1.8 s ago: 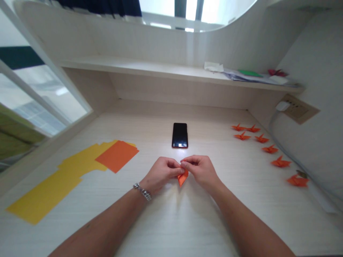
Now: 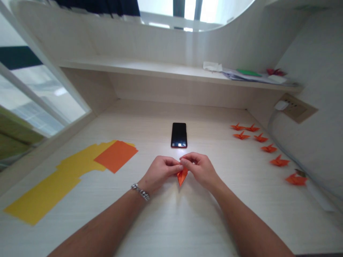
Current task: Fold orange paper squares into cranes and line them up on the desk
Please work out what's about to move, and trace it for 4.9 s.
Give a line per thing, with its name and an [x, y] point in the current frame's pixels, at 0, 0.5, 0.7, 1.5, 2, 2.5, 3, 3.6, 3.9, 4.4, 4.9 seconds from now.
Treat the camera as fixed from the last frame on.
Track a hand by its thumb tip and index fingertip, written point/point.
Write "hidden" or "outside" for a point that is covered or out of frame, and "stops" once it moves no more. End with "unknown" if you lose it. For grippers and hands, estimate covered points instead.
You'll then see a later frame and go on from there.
partly folded orange paper: [182, 175] [183, 163] [182, 161] [182, 161] [182, 161] [183, 160] [183, 158] [185, 158] stops
left hand: [185, 168]/[184, 170] [182, 162]/[184, 159] [181, 158]/[182, 156] [183, 163]/[183, 155] [183, 164]/[183, 155] [186, 165]/[185, 159] [187, 165]/[184, 159] [187, 164]/[184, 159] [188, 163]/[185, 159] [188, 168]/[184, 158] [188, 167]/[186, 172]
right hand: [182, 161]/[180, 163] [185, 156]/[183, 154] [182, 159]/[181, 156] [181, 160]/[182, 157] [183, 160]/[183, 156] [185, 158]/[185, 154] [182, 159]/[183, 156] [185, 157]/[185, 154] [186, 155]/[187, 153] stops

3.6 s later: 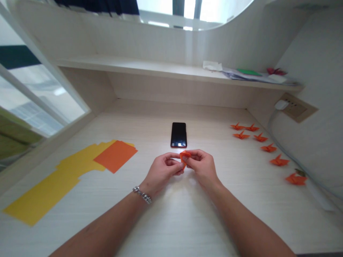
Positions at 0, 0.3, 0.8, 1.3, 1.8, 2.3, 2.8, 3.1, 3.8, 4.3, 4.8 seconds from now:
partly folded orange paper: [184, 158] [185, 156] [185, 156] [185, 156] [186, 157] [184, 157] [183, 161] [183, 163] stops
left hand: [187, 164]/[184, 159] [188, 163]/[185, 159] [188, 168]/[184, 158] [188, 167]/[186, 172] [189, 172]/[187, 172] [187, 167]/[188, 173] [183, 165]/[181, 172] [182, 162]/[181, 168] [179, 160]/[178, 158] [181, 161]/[179, 154] [186, 162]/[184, 163]

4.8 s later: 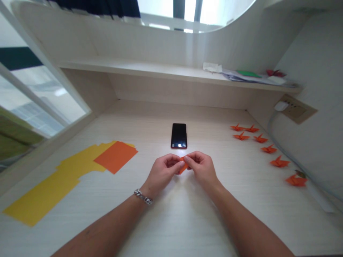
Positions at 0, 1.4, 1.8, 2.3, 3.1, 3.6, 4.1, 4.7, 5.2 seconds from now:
partly folded orange paper: [183, 165] [183, 159] [181, 158] [180, 157] [180, 157] [183, 161] [181, 161] [180, 165] [181, 166]
left hand: [186, 163]/[184, 164] [183, 162]/[180, 156] [181, 159]/[177, 157] [180, 158]/[176, 158] [179, 157]/[174, 157] [182, 162]/[181, 161] [182, 160]/[181, 160] [182, 160]/[180, 160] [182, 160]/[182, 156]

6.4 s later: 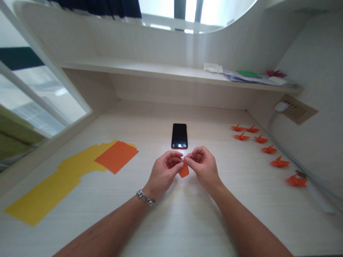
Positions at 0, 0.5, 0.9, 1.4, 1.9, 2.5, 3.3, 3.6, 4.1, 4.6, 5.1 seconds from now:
partly folded orange paper: [184, 168] [180, 164] [179, 165] [184, 165] [186, 170] [182, 159] [181, 154] [181, 154] [182, 154] [183, 157] [181, 162]
left hand: [186, 164]/[182, 157] [182, 160]/[176, 153] [183, 160]/[183, 164] [188, 165]/[185, 169] [189, 166]/[188, 171] [184, 161]/[184, 160] [183, 160]/[180, 150] [183, 160]/[180, 151] [183, 161]/[181, 153] [182, 162]/[183, 160] [183, 161]/[175, 159]
right hand: [186, 159]/[194, 155] [180, 165]/[183, 157] [181, 165]/[183, 161] [184, 160]/[183, 160] [186, 158]/[186, 161] [184, 159]/[185, 161] [184, 158]/[185, 149] [184, 158]/[184, 151] [184, 159]/[184, 152] [190, 156]/[186, 158] [183, 161]/[188, 159]

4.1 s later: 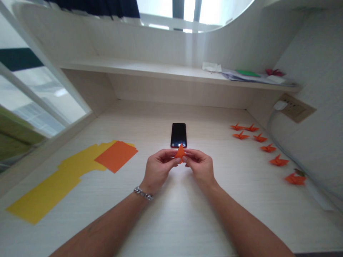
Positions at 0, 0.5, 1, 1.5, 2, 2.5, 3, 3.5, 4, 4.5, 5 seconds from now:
partly folded orange paper: [181, 153] [182, 156] [180, 161] [180, 161] [182, 158] [183, 155] [180, 158] stops
left hand: [182, 160]/[179, 152] [181, 161]/[181, 159] [181, 160]/[174, 158] [181, 160]/[173, 155] [181, 158]/[180, 154] [181, 158]/[180, 154] [181, 159]/[178, 157] [182, 160]/[179, 153] [181, 160]/[179, 157] [181, 161]/[178, 156] [182, 159]/[176, 153]
right hand: [183, 158]/[183, 151] [188, 155]/[185, 157] [182, 160]/[187, 158] [181, 161]/[187, 156] [184, 158]/[182, 155] [189, 153]/[180, 155] [182, 157]/[181, 157] [184, 157]/[183, 149] [185, 155]/[183, 156] [182, 161]/[187, 158] [181, 159]/[186, 153]

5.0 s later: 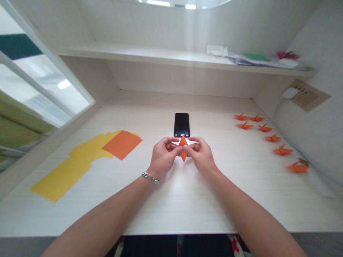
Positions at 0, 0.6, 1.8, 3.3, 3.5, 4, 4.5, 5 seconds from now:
left hand: [185, 147]/[179, 141] [182, 144]/[182, 144] [183, 147]/[183, 142] [184, 153]/[185, 151] [184, 152]/[185, 150] [184, 150]/[185, 147] [184, 149]/[184, 147] [185, 150]/[182, 145]
right hand: [184, 147]/[189, 141] [180, 154]/[183, 154] [186, 148]/[185, 142] [186, 149]/[185, 149] [186, 150]/[185, 150] [185, 150]/[184, 149] [185, 150]/[185, 148] [186, 149]/[189, 146]

